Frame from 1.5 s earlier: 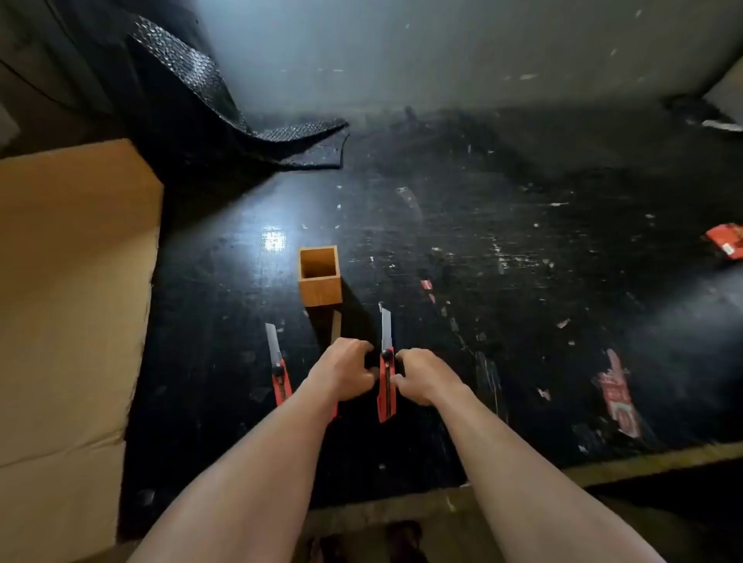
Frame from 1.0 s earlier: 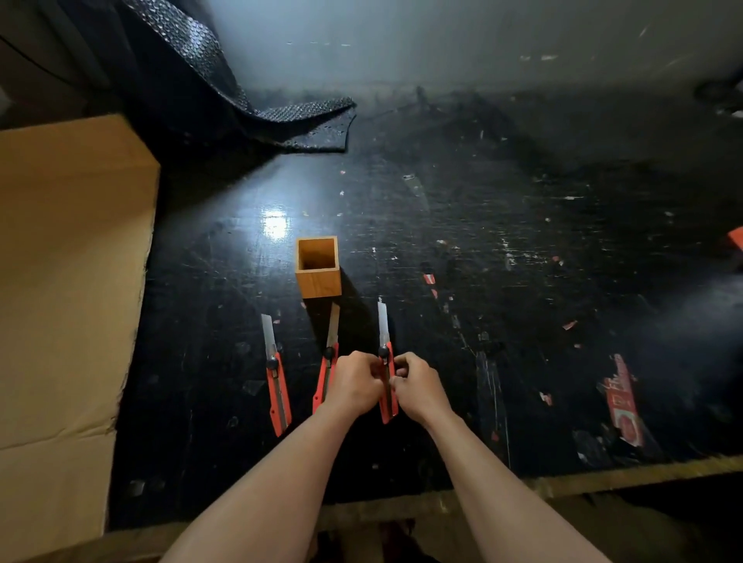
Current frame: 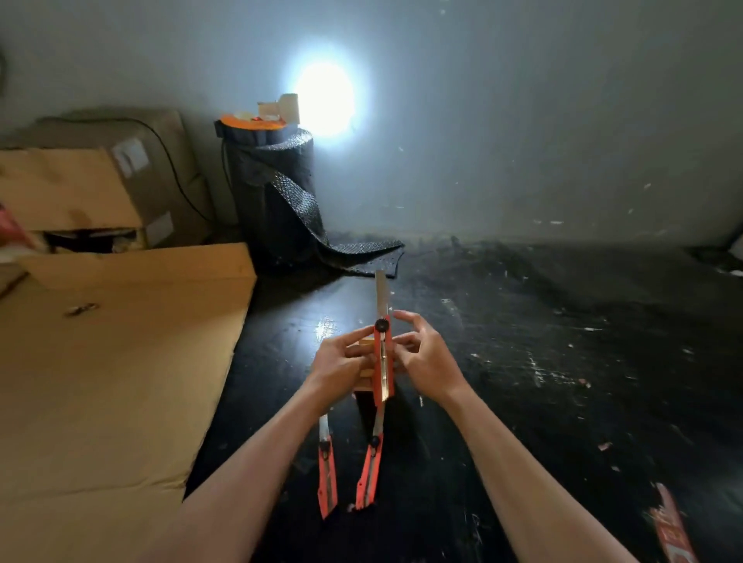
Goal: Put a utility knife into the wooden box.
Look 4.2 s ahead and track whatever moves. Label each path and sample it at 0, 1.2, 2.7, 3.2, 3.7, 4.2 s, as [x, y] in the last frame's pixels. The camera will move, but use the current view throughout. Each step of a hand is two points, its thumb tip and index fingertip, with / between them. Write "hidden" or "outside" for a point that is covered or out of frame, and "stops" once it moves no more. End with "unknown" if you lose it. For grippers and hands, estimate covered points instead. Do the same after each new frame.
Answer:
red utility knife: [382, 345] [381, 312] [378, 296] [382, 293] [383, 306] [379, 324]
left hand: [375, 364]/[383, 331] [373, 326]/[379, 297] [371, 303]/[372, 275] [373, 301]/[377, 272] [377, 314]/[379, 289] [376, 354]/[362, 329]
right hand: [393, 344]/[390, 316] [386, 293]/[380, 283] [374, 328]/[375, 307] [383, 327]/[378, 313] [383, 301]/[390, 280] [381, 316]/[382, 315]

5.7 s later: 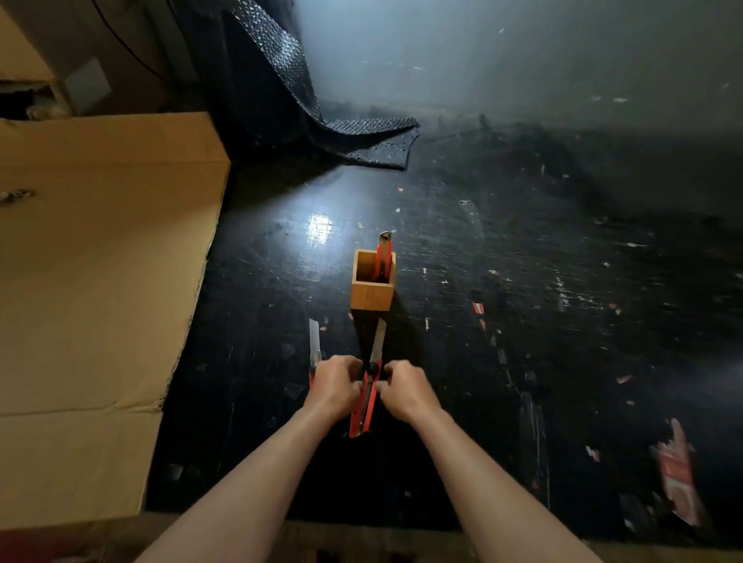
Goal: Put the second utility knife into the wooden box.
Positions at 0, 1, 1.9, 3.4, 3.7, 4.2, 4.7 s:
red utility knife: [369, 383] [386, 314] [380, 238] [401, 222] [403, 219] [400, 222] [392, 229]
left hand: [364, 382]/[367, 366] [376, 338]/[384, 304] [366, 248]/[377, 197] [388, 227]/[394, 180] [391, 225]/[396, 179] [389, 233]/[394, 186] [368, 239]/[364, 219]
right hand: [375, 382]/[373, 375] [401, 333]/[396, 310] [387, 244]/[377, 229] [396, 271]/[402, 237] [399, 271]/[403, 249] [391, 273]/[405, 257] [395, 227]/[397, 215]

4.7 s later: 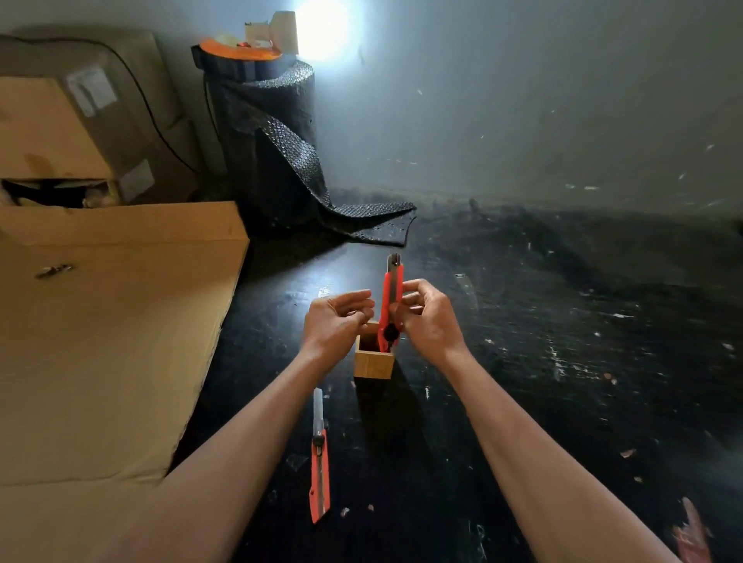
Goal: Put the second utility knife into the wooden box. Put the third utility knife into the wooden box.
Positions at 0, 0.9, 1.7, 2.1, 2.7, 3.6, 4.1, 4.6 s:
red utility knife: [391, 304] [369, 330] [385, 329] [385, 329] [385, 329] hidden hidden hidden
red utility knife: [319, 462] [319, 462] [319, 462] [318, 462] [338, 412] [396, 331] [389, 312] [378, 313]
left hand: [370, 314]/[367, 296] [370, 353]/[362, 326] [323, 418]/[319, 399] [319, 486]/[320, 468] [330, 440]/[337, 404] [378, 364]/[393, 317] [376, 335]/[386, 291] [365, 334]/[377, 292]
right hand: [393, 303]/[395, 293] [374, 316]/[370, 317] [342, 395]/[342, 387] [315, 483]/[314, 473] [340, 446]/[342, 421] [398, 329]/[393, 312] [391, 355]/[385, 348] [374, 365]/[365, 341]

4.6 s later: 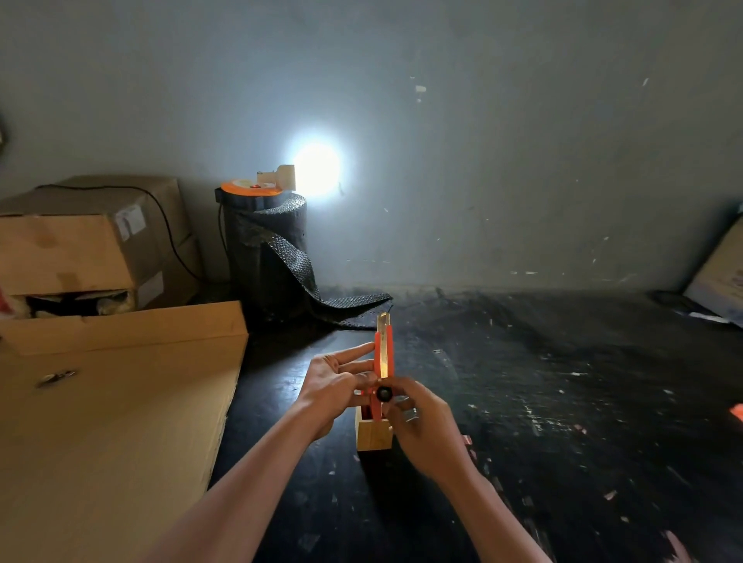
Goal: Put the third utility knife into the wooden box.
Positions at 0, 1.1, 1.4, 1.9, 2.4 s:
red utility knife: [383, 366] [397, 355] [394, 356] [397, 370] [383, 385]
left hand: [376, 382]/[381, 349] [388, 378]/[392, 347] [384, 374]/[386, 347] [391, 387]/[388, 361] [376, 417]/[356, 394]
right hand: [385, 405]/[378, 384] [391, 385]/[406, 383] [395, 390]/[394, 369] [397, 374]/[397, 357] [383, 386]/[384, 384]

